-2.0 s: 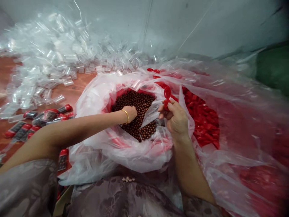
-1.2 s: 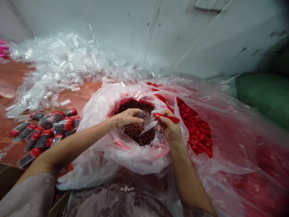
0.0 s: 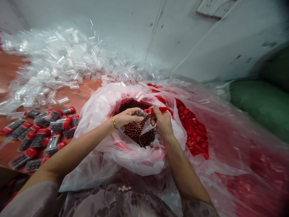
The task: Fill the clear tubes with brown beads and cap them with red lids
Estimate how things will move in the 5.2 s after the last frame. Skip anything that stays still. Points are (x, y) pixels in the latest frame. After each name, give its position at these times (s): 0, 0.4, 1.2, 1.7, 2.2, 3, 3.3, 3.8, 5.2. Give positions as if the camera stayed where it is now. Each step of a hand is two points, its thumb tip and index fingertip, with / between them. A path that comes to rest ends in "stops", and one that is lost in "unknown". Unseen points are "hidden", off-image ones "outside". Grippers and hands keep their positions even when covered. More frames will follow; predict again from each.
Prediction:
clear plastic tube: (140, 114) (141, 115) (138, 114) (135, 116) (140, 124) hidden hidden hidden hidden
red plastic lid: (149, 111) (151, 112) (144, 111) (140, 114) (145, 123) hidden hidden hidden hidden
left hand: (147, 121)/(146, 117) (148, 120)/(146, 117) (148, 119)/(143, 117) (147, 124)/(142, 120) (141, 131)/(139, 129) unknown
right hand: (156, 105)/(150, 111) (154, 106)/(151, 111) (148, 112)/(145, 109) (144, 118)/(141, 116) (145, 105)/(135, 102) (192, 123)/(189, 119) (184, 135)/(185, 134) (170, 125)/(168, 123) unknown

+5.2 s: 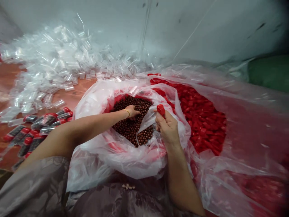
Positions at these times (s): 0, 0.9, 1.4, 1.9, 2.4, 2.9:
clear plastic tube: (135, 116) (133, 110) (131, 117) (129, 113) (129, 112) (128, 118)
red plastic lid: hidden (156, 109) (139, 113) (141, 109) (134, 108) (133, 117)
left hand: (140, 113)/(139, 112) (137, 118)/(137, 109) (137, 128)/(137, 119) (137, 121)/(135, 115) (134, 119)/(133, 112) (132, 123)/(130, 119)

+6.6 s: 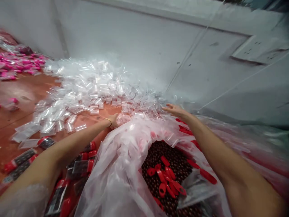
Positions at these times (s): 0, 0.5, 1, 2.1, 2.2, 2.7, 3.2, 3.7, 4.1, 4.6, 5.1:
handful of clear plastic tubes: (138, 111) (140, 114) (168, 119) (154, 143) stops
clear plastic tube: hidden hidden hidden (155, 182) (155, 181) (162, 187) (165, 197) (172, 191) (177, 185) (193, 195) (201, 203)
red plastic lid: hidden hidden hidden hidden (172, 180) (183, 181) (191, 184) (196, 181) (209, 184) (223, 198) (217, 196)
left hand: (123, 128)/(120, 116) (144, 120)/(141, 113) (165, 136)/(170, 112) (162, 176)/(158, 171) (157, 187)/(153, 176) (164, 195)/(165, 175) (160, 196)/(171, 196) (161, 200)/(160, 202) (182, 195)/(181, 191) outside/(190, 189) outside/(200, 198)

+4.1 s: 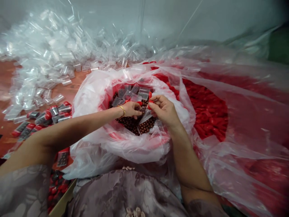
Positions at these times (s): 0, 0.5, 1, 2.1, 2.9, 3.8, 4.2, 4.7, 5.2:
clear plastic tube: (138, 111) (131, 105) (129, 105) (125, 107) (128, 107) (130, 115) (106, 115) (74, 115) hidden
red plastic lid: (150, 98) (154, 101) (143, 99) hidden hidden (133, 113) (108, 111) (77, 109) hidden
left hand: (141, 115)/(141, 113) (136, 112)/(134, 104) (132, 113)/(135, 105) (133, 115)/(134, 106) (135, 114)/(134, 106) (140, 122)/(132, 121) (133, 124)/(134, 120) (82, 111)/(79, 111) (117, 108)/(116, 104)

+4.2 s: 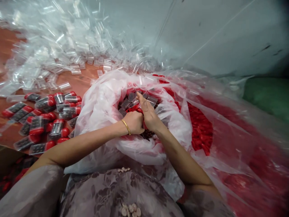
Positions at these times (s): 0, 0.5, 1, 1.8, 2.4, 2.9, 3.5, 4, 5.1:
clear plastic tube: (122, 114) (91, 107) hidden hidden hidden hidden hidden hidden hidden
red plastic lid: (125, 110) (96, 102) hidden hidden hidden hidden hidden hidden hidden
clear plastic tube: hidden hidden (133, 103) (142, 104) (149, 105) (145, 109) (145, 111) (144, 112) (141, 106)
red plastic lid: hidden (144, 112) (144, 111) (154, 101) (171, 96) (167, 108) (161, 107) (159, 109) (150, 112)
left hand: (142, 127)/(141, 124) (100, 105)/(95, 104) (131, 109)/(129, 105) (141, 125)/(143, 124) (153, 116)/(150, 103) (153, 117)/(150, 110) (149, 116)/(147, 115) (149, 116)/(147, 115) (151, 109)/(146, 106)
right hand: (144, 102)/(134, 94) (150, 109)/(148, 108) (145, 114)/(145, 112) (154, 108)/(153, 105) (164, 102)/(166, 99) (165, 106)/(166, 104) (150, 113)/(149, 109) (149, 115)/(153, 113) (149, 115)/(150, 112)

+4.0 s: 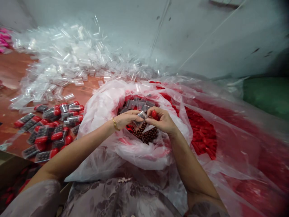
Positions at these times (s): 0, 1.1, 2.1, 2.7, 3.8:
clear plastic tube: (140, 117) (137, 112) (139, 120) hidden hidden
red plastic lid: (154, 114) (146, 117) (144, 118) (144, 127) (141, 127)
left hand: (144, 120)/(144, 120) (145, 114)/(143, 112) (146, 127)/(145, 123) (143, 132)/(140, 130) (138, 131)/(136, 128)
right hand: (145, 120)/(149, 118) (146, 120)/(147, 117) (148, 122)/(143, 119) (141, 112)/(136, 104) (137, 110)/(126, 111)

